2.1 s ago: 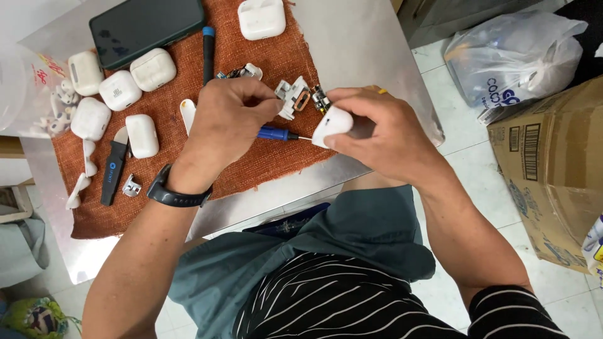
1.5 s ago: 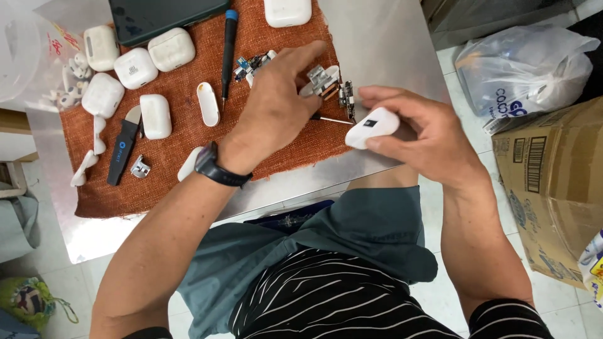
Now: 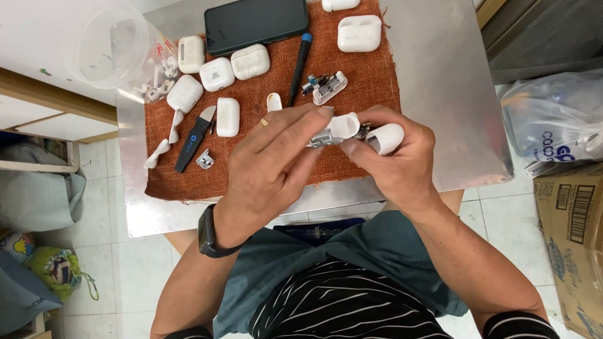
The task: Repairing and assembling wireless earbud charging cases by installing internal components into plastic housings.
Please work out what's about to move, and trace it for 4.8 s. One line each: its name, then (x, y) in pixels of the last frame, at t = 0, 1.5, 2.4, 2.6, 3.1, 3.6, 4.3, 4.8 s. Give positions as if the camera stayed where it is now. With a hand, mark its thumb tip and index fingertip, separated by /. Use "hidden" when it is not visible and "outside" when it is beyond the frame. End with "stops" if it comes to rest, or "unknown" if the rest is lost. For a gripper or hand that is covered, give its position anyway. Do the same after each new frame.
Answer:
white earbud case shell: (384, 138) (362, 121) (360, 123) (383, 124) (362, 131) (361, 139) (372, 150) (372, 148)
inner charging assembly with circuit board and hinge: (337, 129) (312, 92) (295, 105) (288, 106) (306, 120) (312, 150) (299, 161) (314, 168)
left hand: (318, 140)/(324, 114) (301, 105)/(281, 61) (286, 119)/(268, 78) (280, 117)/(265, 76) (299, 133)/(279, 94) (303, 152)/(299, 123) (286, 153)/(304, 146) (299, 163)/(312, 148)
right hand: (341, 142)/(349, 124) (384, 109)/(355, 103) (355, 132)/(359, 106) (351, 132)/(356, 102) (334, 147)/(326, 121) (322, 154)/(331, 123) (324, 169)/(333, 144) (328, 160)/(339, 136)

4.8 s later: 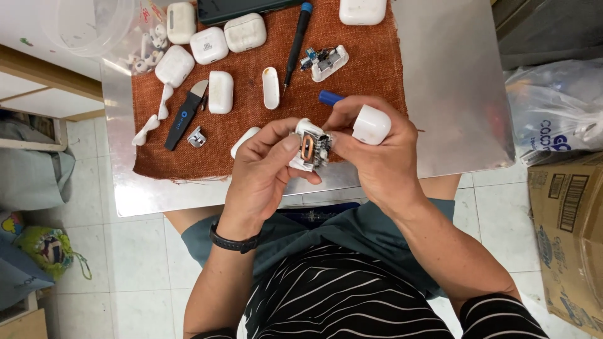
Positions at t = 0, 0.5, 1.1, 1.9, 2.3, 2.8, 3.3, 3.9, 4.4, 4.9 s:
white earbud case shell: (371, 125) (360, 128) (360, 144) (358, 139) (352, 129) (354, 120) (337, 113) (327, 111) stops
inner charging assembly with circuit board and hinge: (309, 146) (306, 146) (297, 130) (308, 136) (299, 115) (300, 113) (315, 110) (314, 104) (311, 97) (325, 97)
left hand: (294, 140)/(307, 126) (293, 141)/(302, 126) (296, 138)/(278, 114) (321, 152)/(319, 116) (309, 129)/(299, 98) (310, 129)/(300, 87) (325, 109)/(307, 79) (324, 102)/(304, 72) (328, 89)/(315, 72) (329, 106)/(324, 81)
right hand: (324, 137)/(337, 112) (321, 139)/(328, 116) (319, 142)/(335, 116) (316, 150)/(326, 127) (319, 145)/(313, 112) (361, 110)/(309, 102) (356, 98)/(336, 80) (345, 104)/(336, 72) (330, 114)/(322, 79) (333, 109)/(331, 78)

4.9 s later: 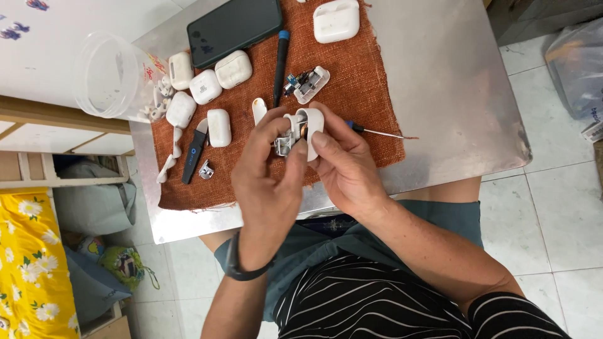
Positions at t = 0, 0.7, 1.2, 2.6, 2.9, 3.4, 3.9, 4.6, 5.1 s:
white earbud case shell: (312, 133) (313, 135) (296, 147) (319, 161) (326, 159) (318, 156) (310, 166) (306, 151) (294, 153)
inner charging assembly with circuit board and hinge: (294, 135) (305, 133) (294, 142) (290, 152) (297, 156) (297, 153) (300, 163) (288, 149) hidden
left hand: (301, 142)/(289, 121) (286, 157)/(280, 126) (294, 159)/(277, 118) (274, 148)/(282, 144) (283, 153)/(287, 132) (289, 174)/(290, 131) (288, 170)/(288, 140) (290, 173)/(277, 141) (306, 207)/(276, 134)
right hand: (318, 136)/(315, 103) (318, 128)/(305, 110) (307, 136)/(295, 129) (296, 169)/(299, 171) (299, 170)/(302, 172) (292, 181)/(290, 146) (291, 191)/(288, 172) (290, 180)/(289, 178) (272, 188)/(306, 179)

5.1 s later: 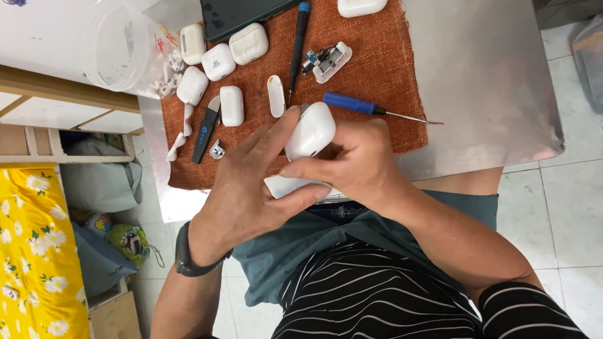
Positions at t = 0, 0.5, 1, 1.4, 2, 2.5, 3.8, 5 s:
white earbud case shell: (310, 133) (298, 132) (293, 132) (293, 144) (289, 147) (291, 140) stops
blue-handled flat screwdriver: (373, 109) (373, 109) (373, 109) (373, 109) (443, 132) (357, 179) (345, 180) (355, 161)
left hand: (321, 190)/(293, 112) (302, 164)/(290, 114) (299, 156)/(296, 115) (298, 160)/(289, 128) (284, 164)/(284, 129) (281, 158)/(284, 128) (305, 157)/(290, 136) (289, 162)/(297, 137)
right hand: (285, 169)/(321, 161) (319, 114)/(310, 149) (303, 121)/(303, 108) (392, 121)/(399, 94) (372, 135)/(370, 136) (306, 160)/(307, 155) (305, 154)/(305, 153) (304, 156)/(302, 149)

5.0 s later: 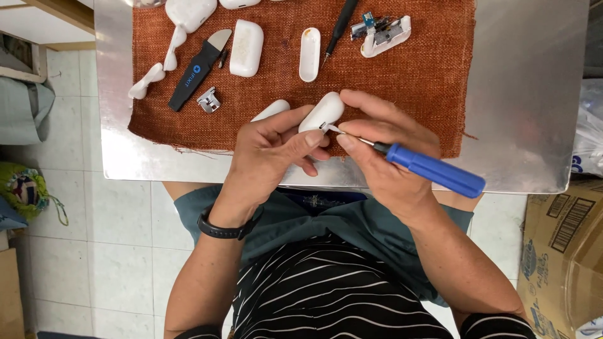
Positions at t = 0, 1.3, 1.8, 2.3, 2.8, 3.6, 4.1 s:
white earbud case shell: (321, 114) (321, 112) (324, 112) (326, 112) (330, 108) (337, 102) (352, 127)
blue-handled flat screwdriver: (398, 154) (385, 160) (380, 163) (389, 158) (380, 170) (458, 102) (392, 87)
left hand: (317, 138)/(323, 109) (321, 138)/(320, 103) (323, 140)/(328, 108) (327, 138)/(331, 107) (328, 134)/(330, 102) (333, 129)/(333, 97) (338, 145)/(339, 121)
right hand: (341, 135)/(344, 126) (338, 136)/(339, 128) (339, 135)/(339, 129) (338, 133)/(341, 124) (335, 133)/(338, 127) (482, 84)/(466, 86) (380, 146)/(386, 78)

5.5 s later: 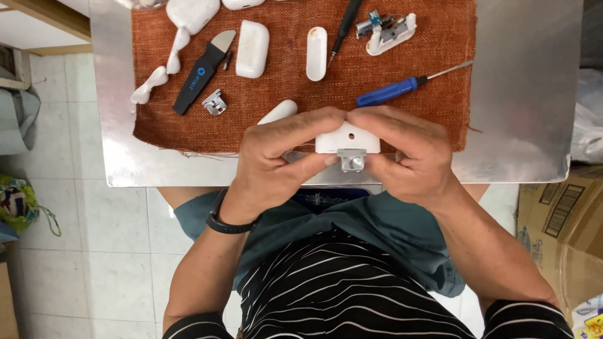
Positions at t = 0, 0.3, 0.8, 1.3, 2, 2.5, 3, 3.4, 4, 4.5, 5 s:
white earbud case shell: (348, 138) (343, 137) (346, 140) (347, 137) (346, 136) (346, 131) (347, 126) (348, 134) (338, 138) (324, 120) (326, 119)
inner charging assembly with circuit board and hinge: (351, 158) (344, 156) (346, 159) (344, 154) (344, 154) (342, 148) (346, 147) (345, 134) (339, 107) hidden hidden
left hand: (338, 159)/(339, 120) (330, 158)/(333, 111) (335, 151)/(337, 115) (337, 141)/(342, 108) (337, 142)/(340, 109) (331, 140)/(343, 101) (329, 138)/(337, 101) (325, 121)/(331, 114) (338, 148)/(335, 113) (331, 141)/(328, 113) (317, 131)/(331, 116)
right hand: (365, 143)/(356, 114) (365, 131)/(350, 115) (367, 136)/(350, 113) (369, 128)/(354, 114) (369, 131)/(352, 112) (372, 125)/(358, 108) (358, 132)/(354, 102) (346, 136)/(337, 113) (344, 114)/(336, 140) (349, 137)/(342, 90) (344, 129)/(338, 97)

